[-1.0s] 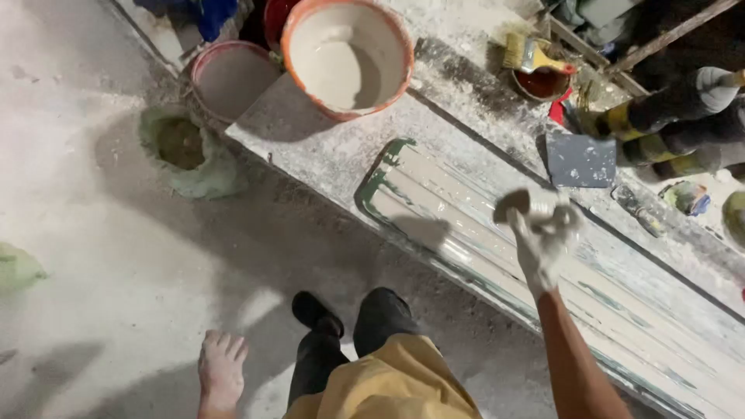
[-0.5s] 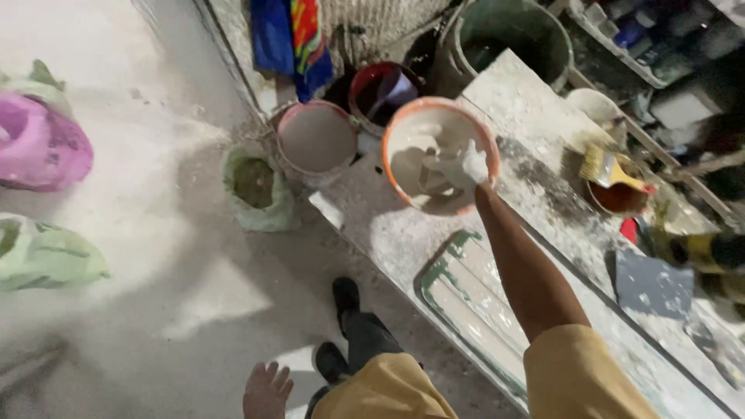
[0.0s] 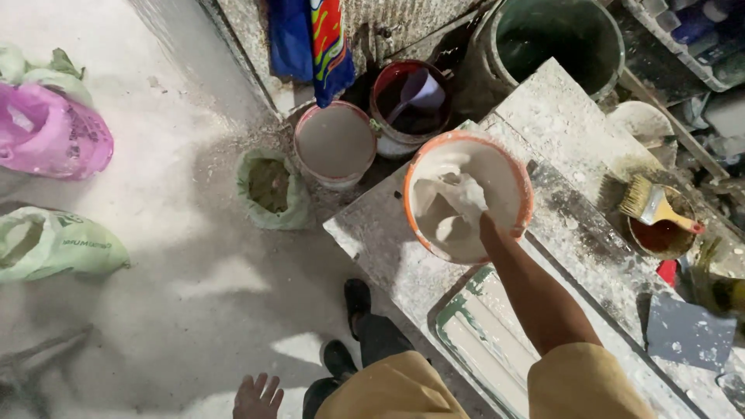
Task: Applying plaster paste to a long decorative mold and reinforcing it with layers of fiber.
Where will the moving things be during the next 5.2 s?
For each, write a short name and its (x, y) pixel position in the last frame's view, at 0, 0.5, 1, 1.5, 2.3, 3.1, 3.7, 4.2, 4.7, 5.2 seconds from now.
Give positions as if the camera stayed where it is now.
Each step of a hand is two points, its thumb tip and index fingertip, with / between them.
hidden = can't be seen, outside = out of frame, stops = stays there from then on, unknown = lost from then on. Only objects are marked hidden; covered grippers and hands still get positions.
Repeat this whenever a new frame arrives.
small plaster-coated scoop cup: (448, 192) (479, 211) (533, 298) (565, 342) outside outside outside outside outside outside
left hand: (240, 384)/(249, 379) (251, 391)/(257, 390) outside outside outside outside outside outside outside outside
right hand: (435, 186)/(448, 183) (498, 211)/(488, 194) (555, 302)/(544, 299) (589, 349)/(583, 337) outside outside outside outside outside outside

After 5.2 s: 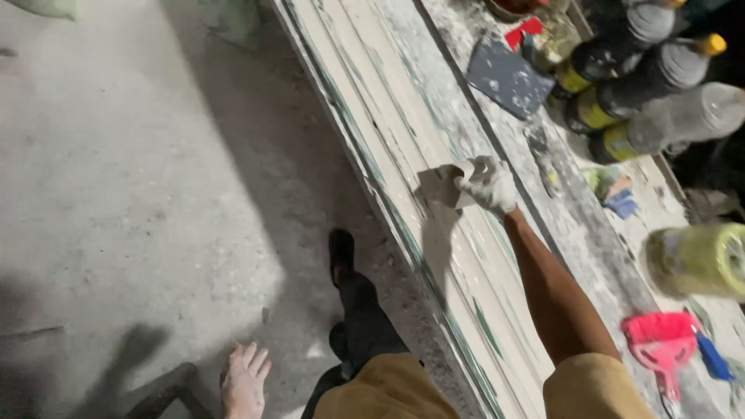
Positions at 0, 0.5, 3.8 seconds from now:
small plaster-coated scoop cup: (462, 186) (369, 10) outside
left hand: (234, 354)/(242, 346) (156, 271)/(168, 281) (312, 261)/(310, 266)
right hand: (461, 184)/(479, 163) (363, 6)/outside outside

